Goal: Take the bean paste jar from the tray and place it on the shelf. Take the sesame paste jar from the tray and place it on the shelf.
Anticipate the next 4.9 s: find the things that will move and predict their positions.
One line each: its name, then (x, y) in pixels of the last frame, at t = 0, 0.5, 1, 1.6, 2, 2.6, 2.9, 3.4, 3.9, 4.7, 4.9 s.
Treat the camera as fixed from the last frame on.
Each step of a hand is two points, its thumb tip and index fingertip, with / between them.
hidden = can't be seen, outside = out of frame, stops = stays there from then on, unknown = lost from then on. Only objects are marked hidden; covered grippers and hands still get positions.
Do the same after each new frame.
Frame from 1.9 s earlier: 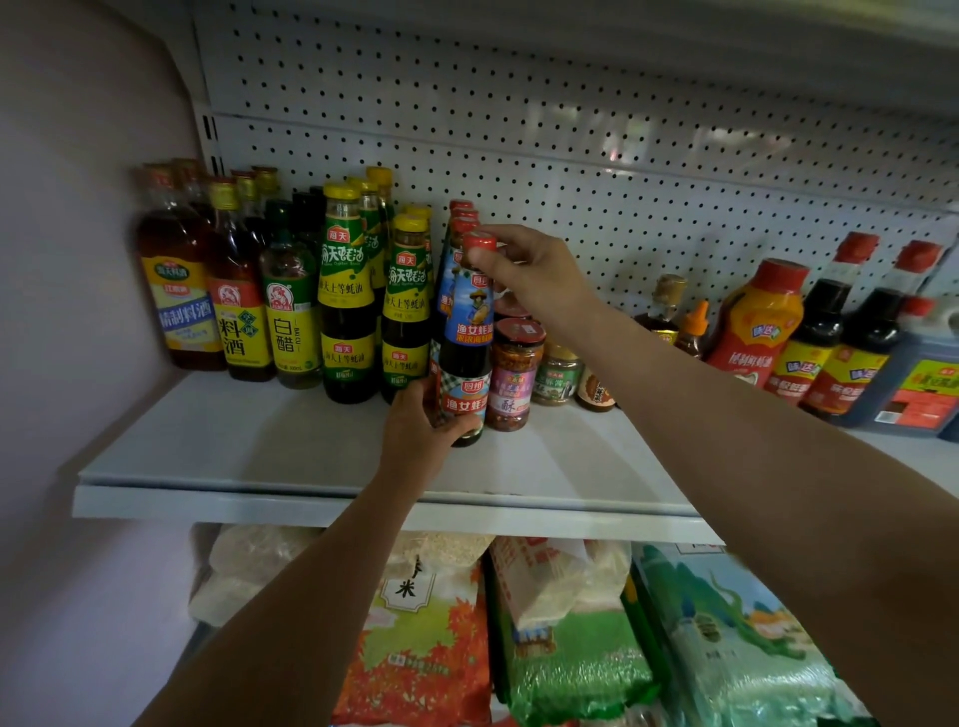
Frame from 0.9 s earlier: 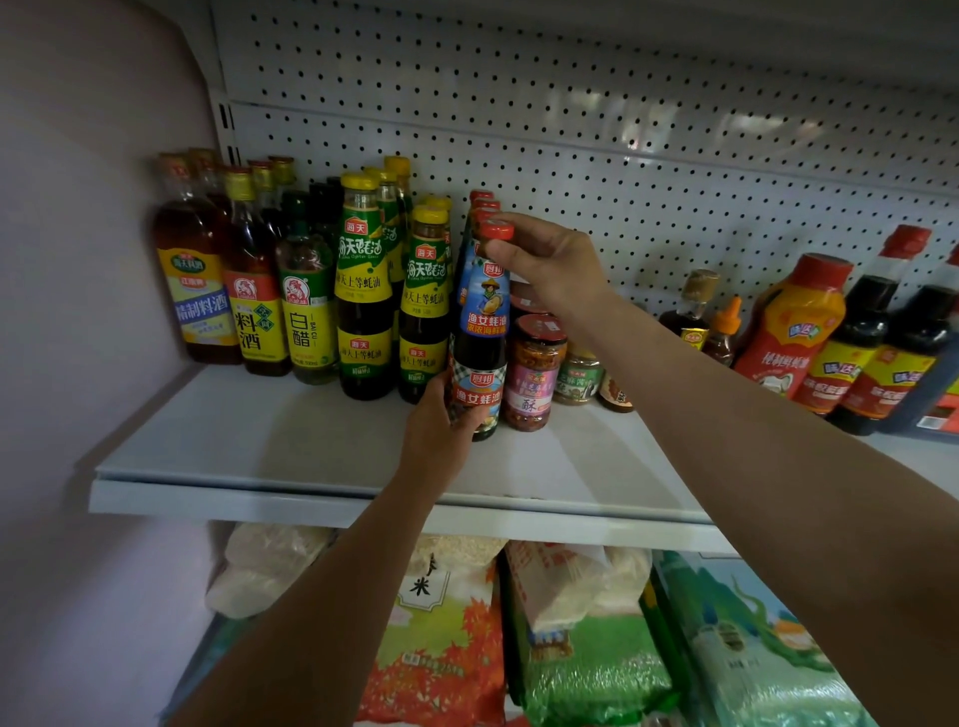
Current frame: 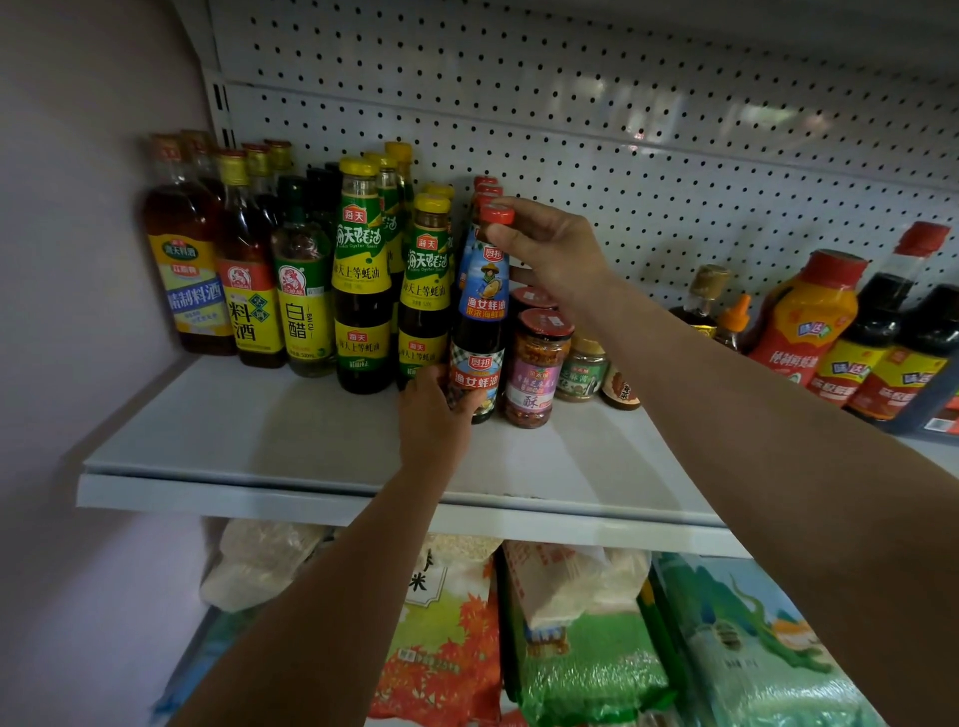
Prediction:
chili jar with red lid: (535, 300) (535, 300) (535, 300) (539, 283) (526, 282) (524, 284) (524, 284) (524, 284) (524, 284) hidden hidden
left hand: (485, 392)/(450, 379) (484, 390)/(450, 376) (534, 398)/(503, 391) (537, 395)/(507, 405) (541, 398)/(510, 415) (530, 400)/(502, 407) (515, 395)/(496, 391) (526, 409)/(502, 409) (608, 588)/(565, 552) outside outside
right hand: (493, 239)/(497, 215) (510, 216)/(512, 197) (554, 246)/(560, 259) (542, 244)/(570, 291) (530, 239)/(566, 288) (592, 307)/(567, 336) (580, 322)/(557, 339) (593, 397)/(600, 391) (687, 585)/(689, 516) outside outside

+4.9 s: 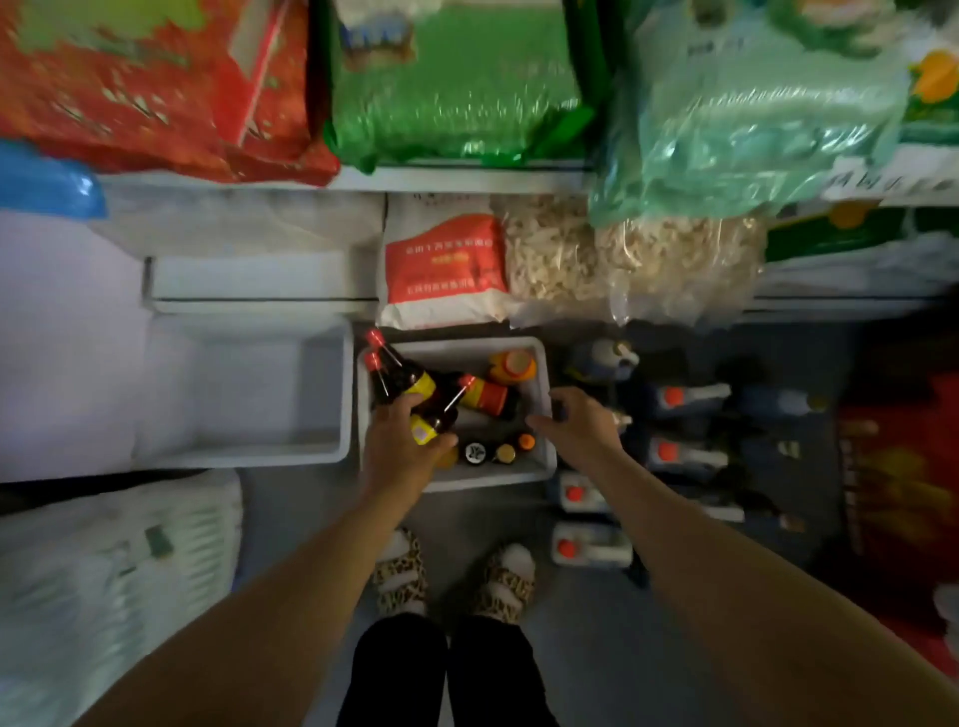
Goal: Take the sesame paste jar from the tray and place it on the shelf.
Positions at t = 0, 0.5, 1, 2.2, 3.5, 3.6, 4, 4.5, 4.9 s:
sesame paste jar with gold lid and green label: (448, 454) (448, 454) (448, 454) (437, 457) (439, 455) (440, 455) (444, 456) (435, 425) (439, 396)
bean paste jar with black lid and beige label: (475, 453) (475, 453) (475, 453) (470, 453) (469, 455) (471, 455) (485, 436) (481, 413) (483, 396)
left hand: (455, 436)/(425, 396) (468, 474)/(448, 449) (456, 460)/(443, 446) (439, 471)/(459, 432) (432, 468)/(454, 429) (434, 468)/(455, 428) (448, 450)/(459, 424) (438, 413)/(454, 401) (436, 377)/(457, 375)
right hand: (529, 417)/(547, 402) (511, 459)/(518, 455) (461, 455)/(473, 448) (464, 465)/(469, 437) (466, 472)/(470, 439) (469, 470)/(472, 438) (489, 435)/(492, 412) (490, 395)/(482, 387) (493, 376)/(487, 371)

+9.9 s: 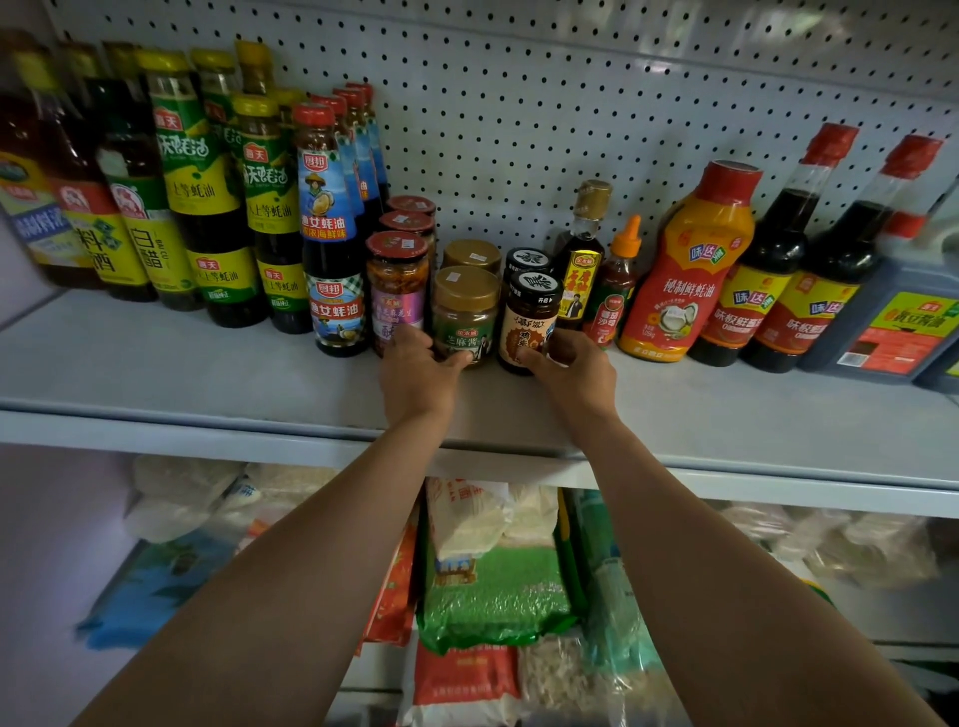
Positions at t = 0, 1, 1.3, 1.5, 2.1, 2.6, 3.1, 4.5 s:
left hand: (467, 353)/(430, 344) (468, 351)/(431, 344) (468, 348)/(429, 340) (468, 349)/(429, 339) (456, 341)/(427, 339) (397, 327)/(383, 339) (454, 332)/(427, 355) (454, 331)/(426, 353)

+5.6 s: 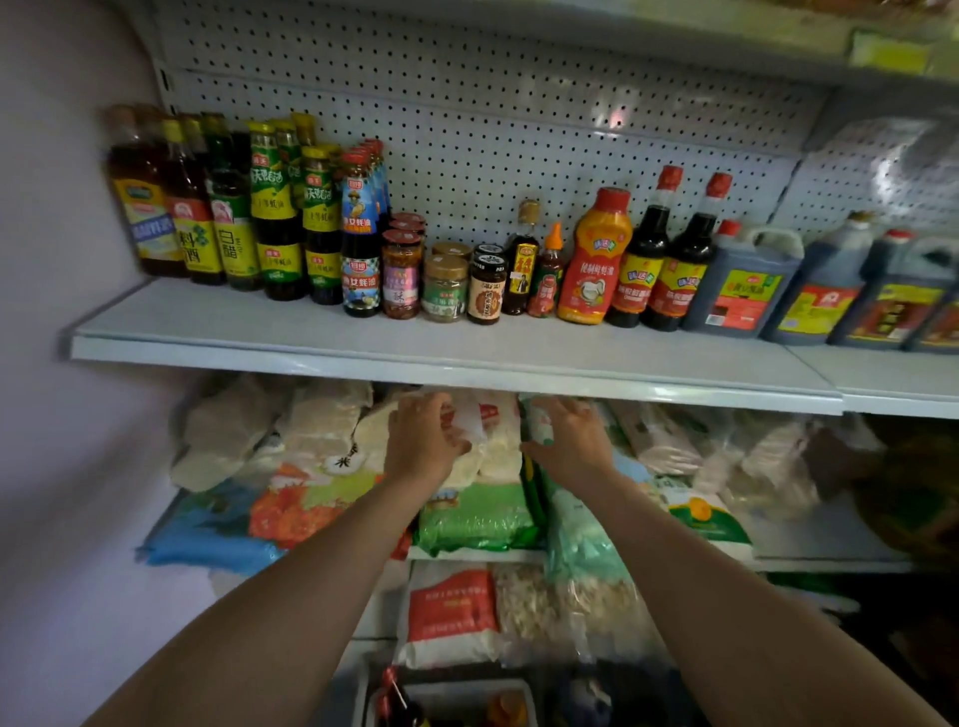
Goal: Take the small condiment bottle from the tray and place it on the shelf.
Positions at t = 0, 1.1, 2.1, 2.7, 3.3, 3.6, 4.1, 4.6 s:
small dark bottle with gold cap and yellow label: hidden outside outside outside outside outside outside (506, 642)
small chili sauce bottle with orange nozzle: hidden outside outside outside outside outside outside (549, 686)
left hand: (469, 439)/(452, 406) outside outside outside outside outside outside (525, 609)/(513, 594)
right hand: (523, 445)/(535, 398) outside/(544, 713) outside outside outside outside outside (565, 635)/(559, 644)

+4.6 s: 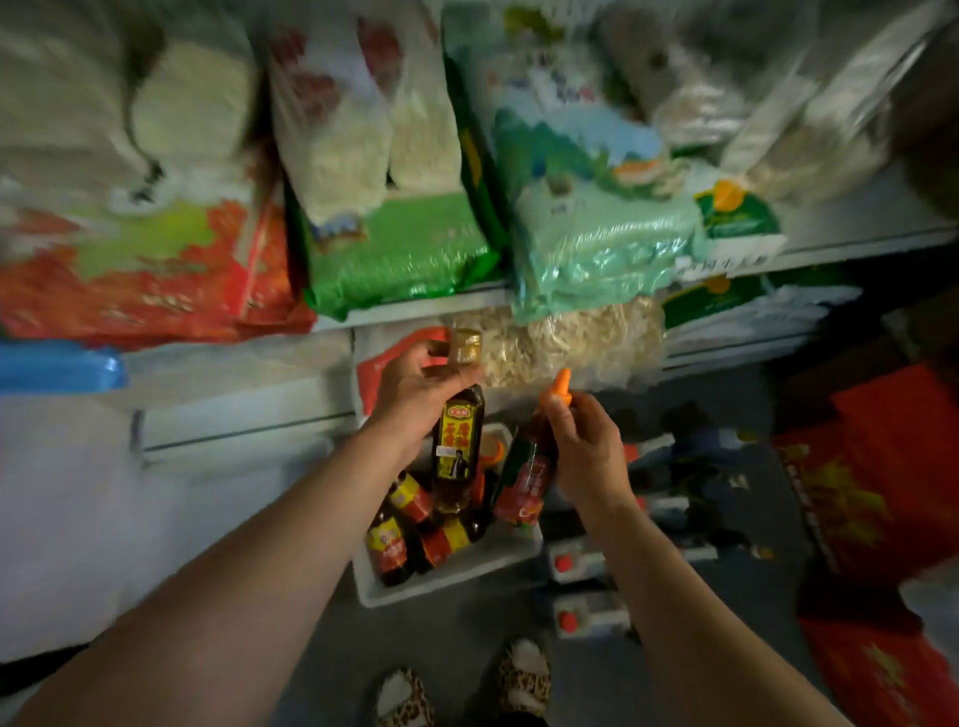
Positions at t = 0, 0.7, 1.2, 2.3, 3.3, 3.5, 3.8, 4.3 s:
small dark bottle with gold cap and yellow label: (457, 427) hidden outside outside outside outside outside outside
small chili sauce bottle with orange nozzle: (530, 462) hidden outside outside outside outside outside outside

